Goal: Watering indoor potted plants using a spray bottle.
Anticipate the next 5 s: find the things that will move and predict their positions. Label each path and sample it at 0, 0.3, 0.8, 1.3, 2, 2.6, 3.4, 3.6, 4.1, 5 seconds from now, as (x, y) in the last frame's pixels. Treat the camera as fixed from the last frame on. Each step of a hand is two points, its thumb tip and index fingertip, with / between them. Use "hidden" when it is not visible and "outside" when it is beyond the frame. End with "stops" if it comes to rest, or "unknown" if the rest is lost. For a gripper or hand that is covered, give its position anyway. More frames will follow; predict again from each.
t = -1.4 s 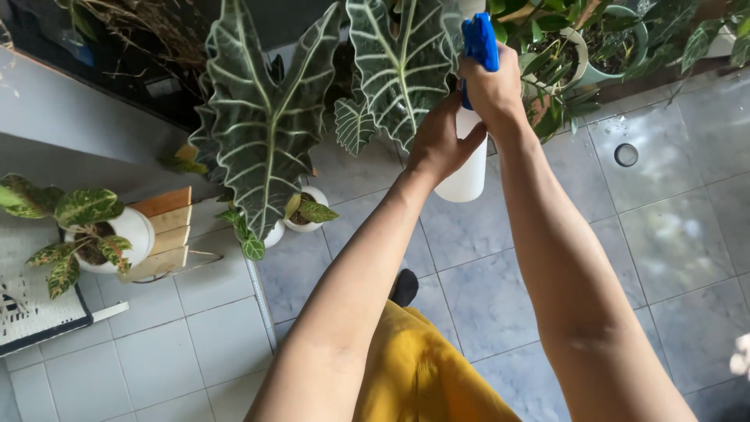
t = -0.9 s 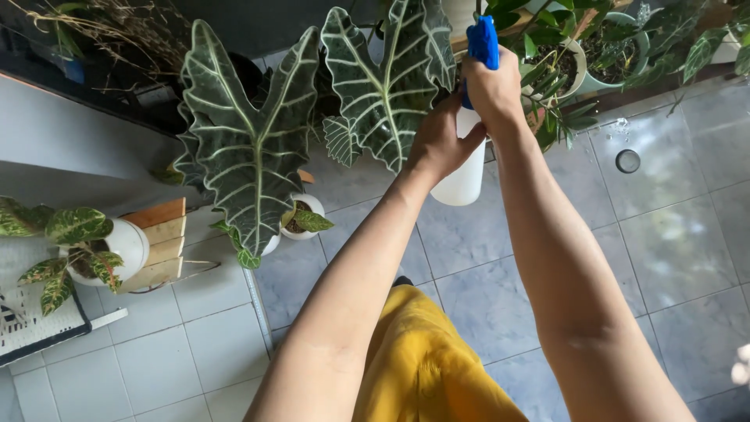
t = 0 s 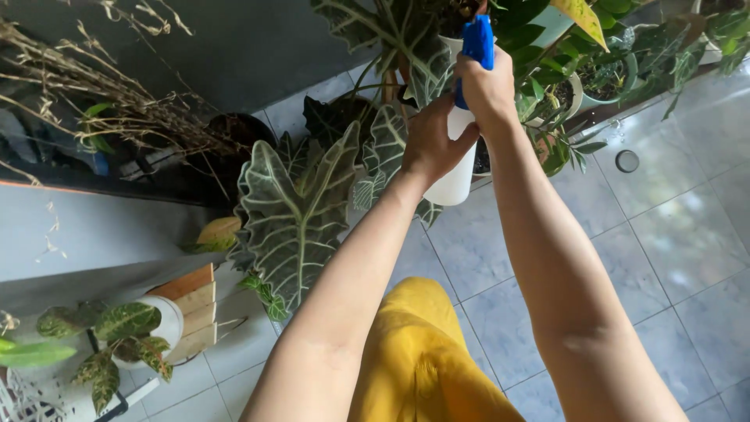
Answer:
white spray bottle with blue trigger: (463, 117) (480, 101) (459, 73) (415, 55) (416, 61) (419, 112) (421, 118) (420, 120) (411, 119) (418, 115)
left hand: (478, 124)/(464, 101) (493, 112)/(483, 78) (470, 85)/(460, 48) (417, 60)/(411, 29) (409, 62)/(412, 37) (416, 114)/(421, 91) (419, 123)/(421, 104) (419, 124)/(420, 103) (411, 122)/(409, 97) (422, 119)/(423, 96)
right hand: (464, 61)/(461, 62) (494, 44)/(492, 46) (474, 8)/(474, 14) outside (433, 5)/(440, 13) (446, 67)/(445, 72) (439, 74)/(439, 83) (440, 75)/(440, 83) (427, 74)/(429, 79) (436, 57)/(435, 62)

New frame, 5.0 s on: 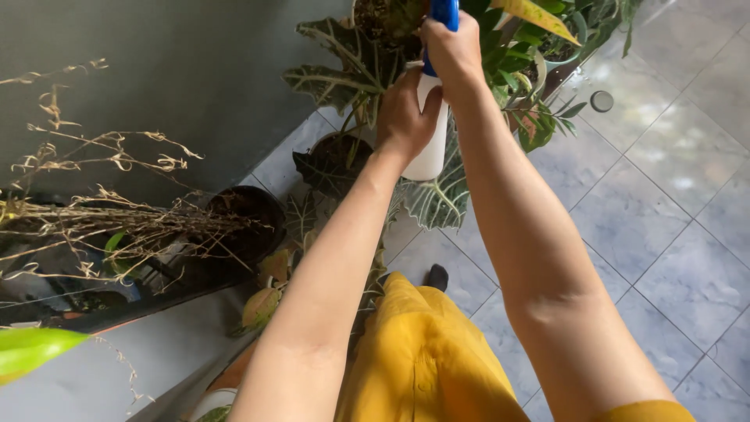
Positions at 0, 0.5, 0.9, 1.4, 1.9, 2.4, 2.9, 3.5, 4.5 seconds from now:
white spray bottle with blue trigger: (431, 88) (541, 138) (534, 193) (525, 192) (531, 191) (543, 188) (520, 206) (499, 216) (538, 199)
left hand: (438, 86)/(430, 66) (551, 145)/(534, 116) (544, 195)/(525, 175) (533, 194)/(516, 177) (538, 194)/(523, 178) (549, 193)/(532, 176) (525, 210)/(508, 194) (505, 219)/(487, 206) (545, 204)/(528, 184)
right hand: (430, 23)/(430, 30) (531, 91)/(528, 86) (525, 153)/(524, 154) (518, 155)/(517, 157) (526, 155)/(525, 155) (534, 153)/(533, 153) (507, 173)/(505, 173) (486, 183)/(487, 185) (527, 162)/(526, 161)

